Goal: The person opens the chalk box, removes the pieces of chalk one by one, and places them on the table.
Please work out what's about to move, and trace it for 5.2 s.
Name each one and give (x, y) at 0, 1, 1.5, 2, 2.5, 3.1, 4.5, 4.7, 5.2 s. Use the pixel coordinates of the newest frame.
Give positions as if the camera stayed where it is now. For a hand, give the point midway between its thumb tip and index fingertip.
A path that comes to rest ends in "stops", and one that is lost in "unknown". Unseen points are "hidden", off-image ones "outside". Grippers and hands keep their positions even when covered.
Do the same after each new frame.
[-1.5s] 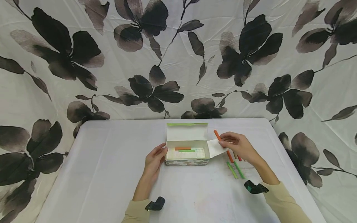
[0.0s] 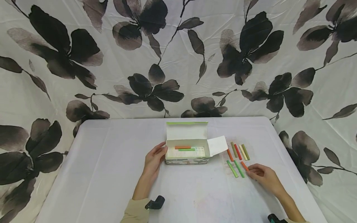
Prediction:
light green chalk stick: (187, 150) (187, 150) (187, 150) (187, 150) (187, 150) (187, 150) (187, 151) (189, 148) (204, 140)
right hand: (240, 169) (236, 147) (226, 137) (208, 134) (190, 139) (182, 149) (186, 152) (188, 149) (201, 142)

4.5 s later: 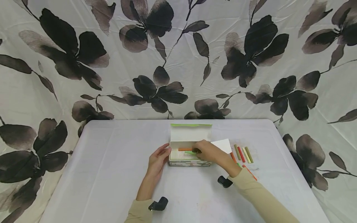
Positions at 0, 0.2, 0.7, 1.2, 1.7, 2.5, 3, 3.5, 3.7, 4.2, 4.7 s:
light green chalk stick: (191, 153) (193, 149) (207, 141) (227, 138) (242, 145) (255, 170) stops
right hand: (189, 153) (191, 151) (204, 144) (223, 142) (238, 149) (249, 170) (247, 166) (243, 150) (239, 145) (223, 137) (206, 138)

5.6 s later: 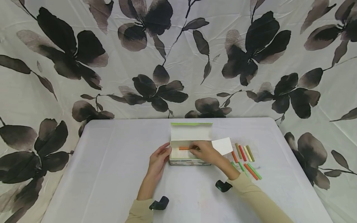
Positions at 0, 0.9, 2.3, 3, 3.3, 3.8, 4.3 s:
orange chalk stick: (186, 148) (183, 150) (203, 143) (225, 138) (235, 140) (249, 148) (258, 162)
right hand: (185, 150) (181, 150) (199, 144) (221, 142) (230, 143) (244, 150) (252, 162)

